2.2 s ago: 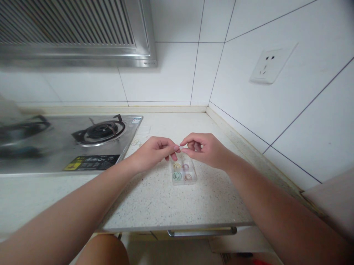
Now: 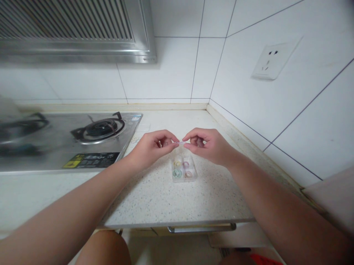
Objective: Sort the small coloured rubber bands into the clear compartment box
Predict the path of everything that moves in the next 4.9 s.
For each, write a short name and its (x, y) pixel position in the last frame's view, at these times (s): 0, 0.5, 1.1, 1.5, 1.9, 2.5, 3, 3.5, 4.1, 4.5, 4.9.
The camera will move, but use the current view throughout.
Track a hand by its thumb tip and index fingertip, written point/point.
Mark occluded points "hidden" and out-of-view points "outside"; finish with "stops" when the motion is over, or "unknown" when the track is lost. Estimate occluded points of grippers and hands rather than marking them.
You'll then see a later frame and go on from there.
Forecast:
left hand: (179, 145)/(178, 144) (179, 147)/(179, 146) (180, 149)/(179, 148) (181, 150)/(179, 152) (180, 147)/(178, 149) (180, 151)/(178, 153) stops
right hand: (185, 146)/(184, 143) (184, 147)/(184, 147) (184, 145)/(185, 147) (183, 148)/(184, 149) (184, 146)/(185, 147) (183, 148)/(184, 149) (184, 148)/(185, 148) (185, 147)/(186, 148) (188, 142)/(190, 142) (190, 137)/(192, 140) (188, 144)/(190, 142)

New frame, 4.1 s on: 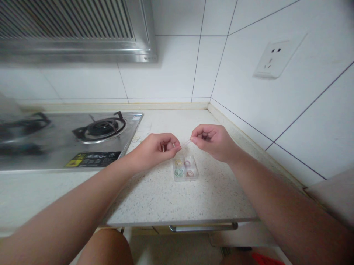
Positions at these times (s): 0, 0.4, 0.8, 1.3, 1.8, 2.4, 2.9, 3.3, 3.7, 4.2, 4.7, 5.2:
left hand: (181, 150)/(178, 152) (179, 152)/(179, 153) (181, 151)/(180, 153) (183, 147)/(181, 150) (182, 144)/(180, 146) (182, 144)/(180, 146) (182, 144)/(179, 146) (179, 143)/(177, 145) (178, 143)/(177, 144) (178, 144)/(178, 145) (181, 144)/(178, 145) (182, 144)/(178, 145)
right hand: (190, 141)/(192, 141) (192, 136)/(194, 139) (190, 143)/(192, 142) (186, 144)/(187, 144) (186, 143)/(187, 144) (187, 141)/(189, 141) (186, 144)/(188, 145) (188, 140)/(189, 142) (188, 139)/(190, 142) (188, 140)/(189, 142) (187, 140)/(187, 142) (185, 145)/(186, 145)

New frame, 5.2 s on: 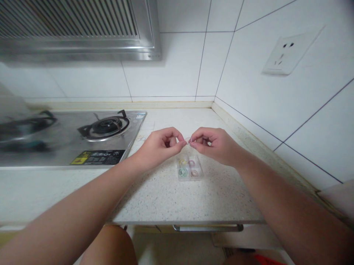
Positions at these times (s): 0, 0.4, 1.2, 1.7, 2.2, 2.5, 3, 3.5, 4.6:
left hand: (186, 143)/(183, 145) (187, 145)/(183, 146) (186, 146)/(185, 150) (186, 145)/(185, 148) (186, 146)/(185, 138) (187, 148)/(188, 136) (187, 148)/(187, 140) (187, 145)/(185, 145) (187, 143)/(184, 146)

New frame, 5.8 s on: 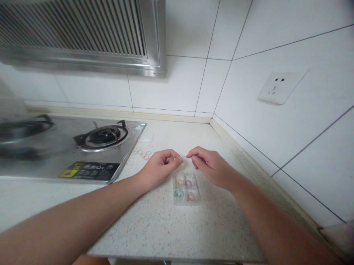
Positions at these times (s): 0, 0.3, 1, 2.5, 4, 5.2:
pale pink rubber band: (184, 158) (184, 155) (184, 158) (185, 161) (191, 164) (188, 180)
right hand: (193, 156)/(187, 158) (190, 155)/(185, 156) (186, 158)/(189, 163) (187, 160)/(189, 165) (193, 160)/(194, 166) (191, 177)/(196, 182)

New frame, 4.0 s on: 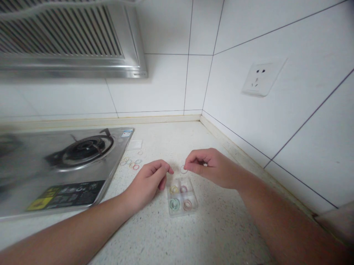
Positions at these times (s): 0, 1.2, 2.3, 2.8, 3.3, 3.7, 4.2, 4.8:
pale pink rubber band: (183, 170) (183, 187) stops
yellow rubber band: (124, 160) (124, 160) hidden hidden (123, 163) (154, 162) (174, 174) (167, 166)
left hand: (170, 165)/(173, 174) (171, 166)/(175, 176) (143, 148)/(144, 151) (124, 155)/(124, 155) (122, 164)/(122, 165) (152, 164)/(152, 165) (175, 174)/(173, 180) (169, 163)/(166, 171)
right hand: (184, 167)/(186, 172) (185, 184)/(191, 188) (190, 161)/(188, 165) (189, 163)/(189, 167) (190, 165)/(190, 169) (187, 168)/(187, 171) (179, 176)/(178, 178) (168, 169)/(171, 174)

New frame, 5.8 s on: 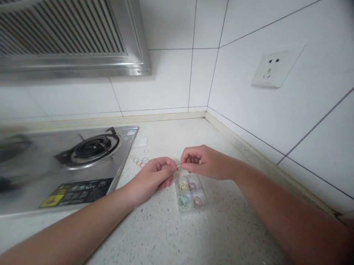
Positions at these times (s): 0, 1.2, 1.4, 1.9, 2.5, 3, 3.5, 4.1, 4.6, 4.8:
yellow rubber band: (179, 167) (181, 172) (183, 172) (182, 173) (182, 174) stops
left hand: (179, 166)/(176, 172) (182, 173)/(179, 176) (183, 174)/(179, 177) (182, 174)/(179, 178) stops
right hand: (182, 167)/(184, 168) (187, 173)/(188, 175) (186, 173)/(187, 175) (186, 173)/(189, 175) (189, 175)/(190, 176) (187, 173)/(188, 175) (186, 175)/(188, 177) stops

